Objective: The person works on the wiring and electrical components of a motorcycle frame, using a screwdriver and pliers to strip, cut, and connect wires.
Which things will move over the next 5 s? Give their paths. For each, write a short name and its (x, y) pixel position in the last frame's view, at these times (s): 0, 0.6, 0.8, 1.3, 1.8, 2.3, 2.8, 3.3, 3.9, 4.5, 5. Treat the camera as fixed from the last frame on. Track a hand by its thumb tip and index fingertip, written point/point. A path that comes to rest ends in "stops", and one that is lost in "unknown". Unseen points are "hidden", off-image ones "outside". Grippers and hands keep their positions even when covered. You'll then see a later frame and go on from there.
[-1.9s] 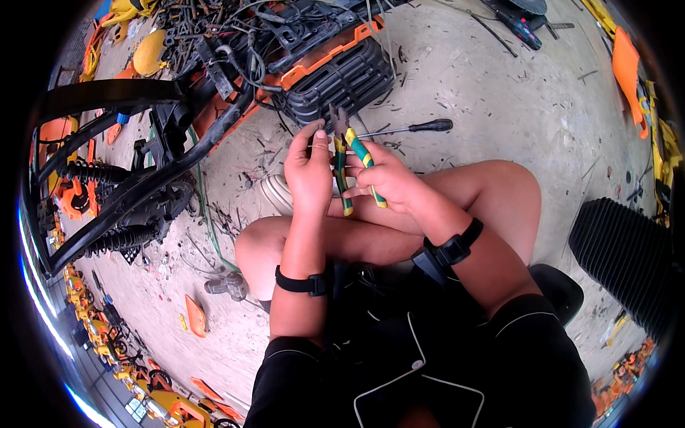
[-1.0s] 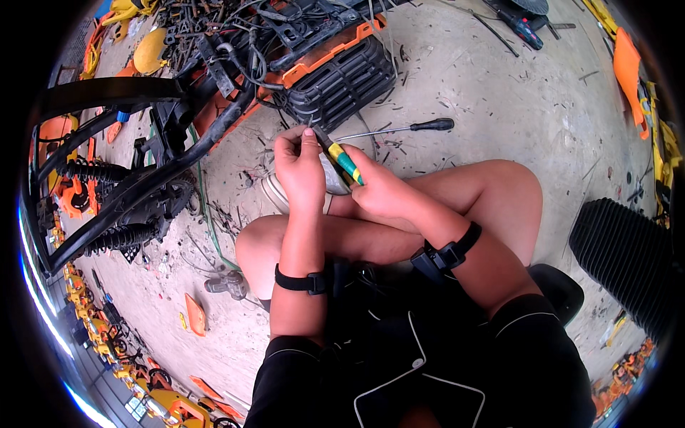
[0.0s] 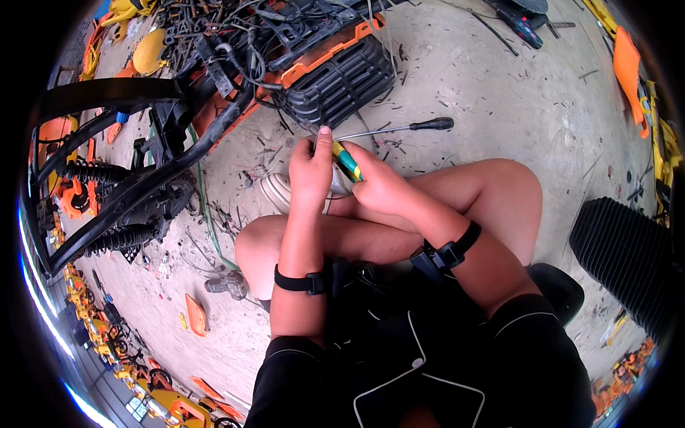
green and yellow pliers: (342, 156) (334, 161) (335, 158) (339, 157) (339, 166) (336, 170) (337, 170) (338, 166) (354, 137) (366, 145) (360, 147)
thin grey cable: (312, 139) (298, 148) (301, 147) (307, 143) (305, 153) (301, 160) (301, 160) (303, 156) (333, 138) (345, 140) (329, 123)
left hand: (323, 128)/(325, 146) (306, 132)/(315, 145) (308, 128)/(318, 143) (313, 128)/(323, 136) (315, 135)/(320, 136) (306, 141)/(316, 138) (308, 141)/(319, 139) (308, 138)/(318, 134) (342, 139)/(337, 154) (353, 141)/(350, 154) (330, 134)/(331, 132)
right hand: (360, 177)/(344, 142) (344, 193)/(336, 154) (345, 190)/(341, 157) (344, 184)/(351, 158) (343, 190)/(346, 167) (343, 195)/(344, 171) (342, 195)/(346, 172) (344, 190)/(347, 164) (364, 166)/(366, 146) (369, 167)/(359, 162) (366, 175)/(356, 169)

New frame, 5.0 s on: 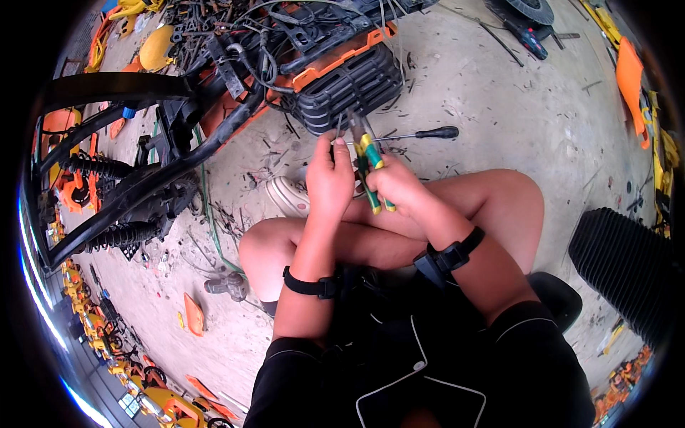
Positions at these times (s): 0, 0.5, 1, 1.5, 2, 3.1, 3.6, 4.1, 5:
green and yellow pliers: (367, 153) (360, 156) (360, 155) (357, 154) (358, 159) (357, 178) (359, 185) (353, 181) (391, 137)
thin grey cable: (338, 128) (336, 139) (338, 143) (332, 146) (331, 144) (328, 162) (329, 170) (339, 179) (370, 141)
left hand: (339, 140)/(339, 138) (340, 144)/(335, 128) (342, 148)/(338, 133) (340, 138)/(333, 137) (343, 136)/(340, 150) (354, 161)/(370, 163) (357, 165)/(364, 174) (378, 170)/(367, 178) (357, 142)/(356, 133)
right hand: (373, 181)/(363, 175) (369, 187)/(358, 172) (371, 182)/(360, 168) (367, 179)/(358, 160) (352, 184)/(350, 159) (355, 203)/(339, 175) (351, 206)/(347, 181) (358, 205)/(345, 170) (374, 157)/(375, 142)

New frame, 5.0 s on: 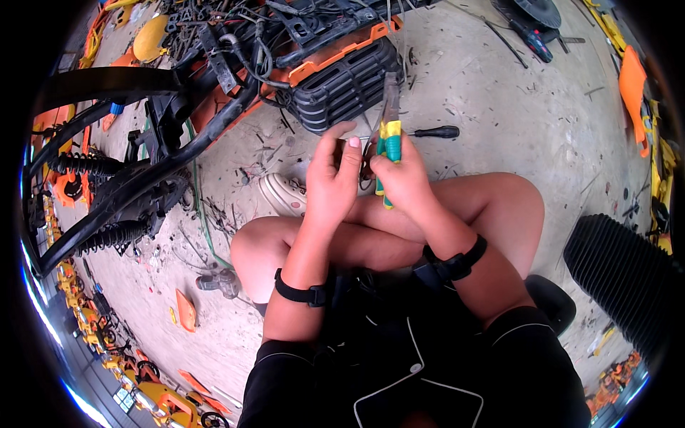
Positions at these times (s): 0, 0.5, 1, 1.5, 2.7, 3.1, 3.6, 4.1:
green and yellow pliers: (391, 137) (374, 139) (358, 152) (348, 174) (350, 189) (355, 167) (379, 144) (384, 144)
thin grey cable: (369, 141) (358, 131) (312, 122) (292, 129) (303, 146) (290, 136) (310, 139) (321, 140)
left hand: (356, 142)/(355, 132) (354, 144)/(350, 138) (315, 128)/(326, 124) (303, 134)/(327, 123) (328, 145)/(339, 138) (307, 129)/(313, 122) (342, 137)/(337, 130) (355, 142)/(349, 135)
right hand: (372, 157)/(374, 142) (366, 165)/(369, 143) (357, 173)/(361, 164) (355, 201)/(338, 188) (358, 229)/(328, 203) (359, 204)/(335, 171) (362, 155)/(357, 147) (364, 147)/(362, 145)

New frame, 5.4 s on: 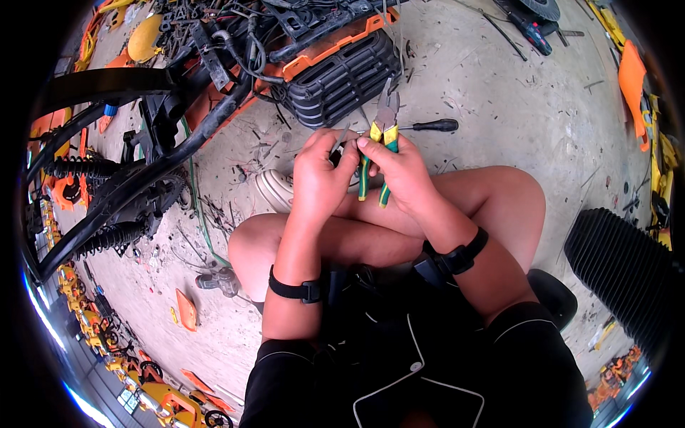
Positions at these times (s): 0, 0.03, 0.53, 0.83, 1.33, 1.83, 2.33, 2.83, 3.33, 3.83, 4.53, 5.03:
green and yellow pliers: (382, 138) (382, 138) (383, 138) (383, 138) (383, 138) (383, 138) (373, 143) (361, 151) stops
thin grey cable: (340, 139) (340, 139) (341, 140) (341, 140) (342, 140) (344, 141) (332, 134) (325, 133) (324, 133) stops
left hand: (352, 145)/(352, 137) (352, 145)/(352, 137) (353, 147)/(350, 139) (353, 147)/(351, 140) (353, 147)/(351, 139) (355, 150)/(352, 140) (346, 140)/(343, 139) (343, 137)/(341, 137) (343, 136)/(341, 133) (341, 131)/(338, 127) stops
right hand: (362, 141)/(360, 143) (362, 141)/(360, 142) (362, 143)/(363, 143) (362, 143)/(363, 143) (364, 142)/(364, 143) (365, 142)/(366, 142) (366, 161)/(358, 149) (368, 171)/(355, 152) (367, 172)/(355, 154) (364, 174)/(351, 152) (362, 174)/(349, 154) (362, 176)/(347, 159)

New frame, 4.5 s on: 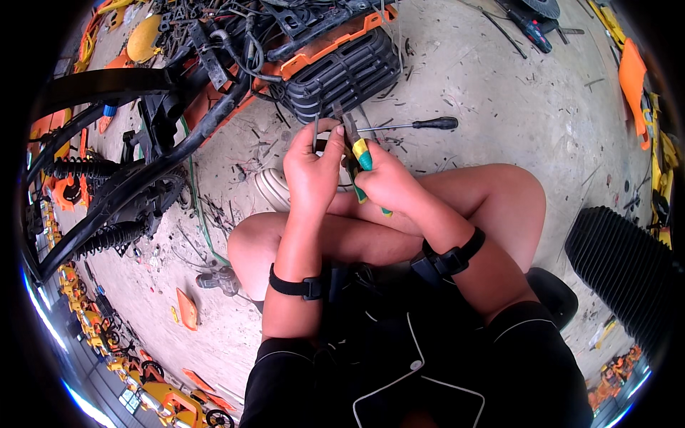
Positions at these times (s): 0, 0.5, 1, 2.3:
green and yellow pliers: (358, 151) (356, 151) (357, 150) (370, 160)
thin grey cable: (316, 132) (317, 132) (317, 131) (331, 158)
left hand: (339, 130)/(336, 126) (339, 133)/(335, 128) (339, 135)/(335, 129) (345, 153)/(343, 140)
right hand: (361, 172)/(348, 152) (361, 174)/(346, 157) (363, 172)/(350, 153) (380, 206)/(373, 182)

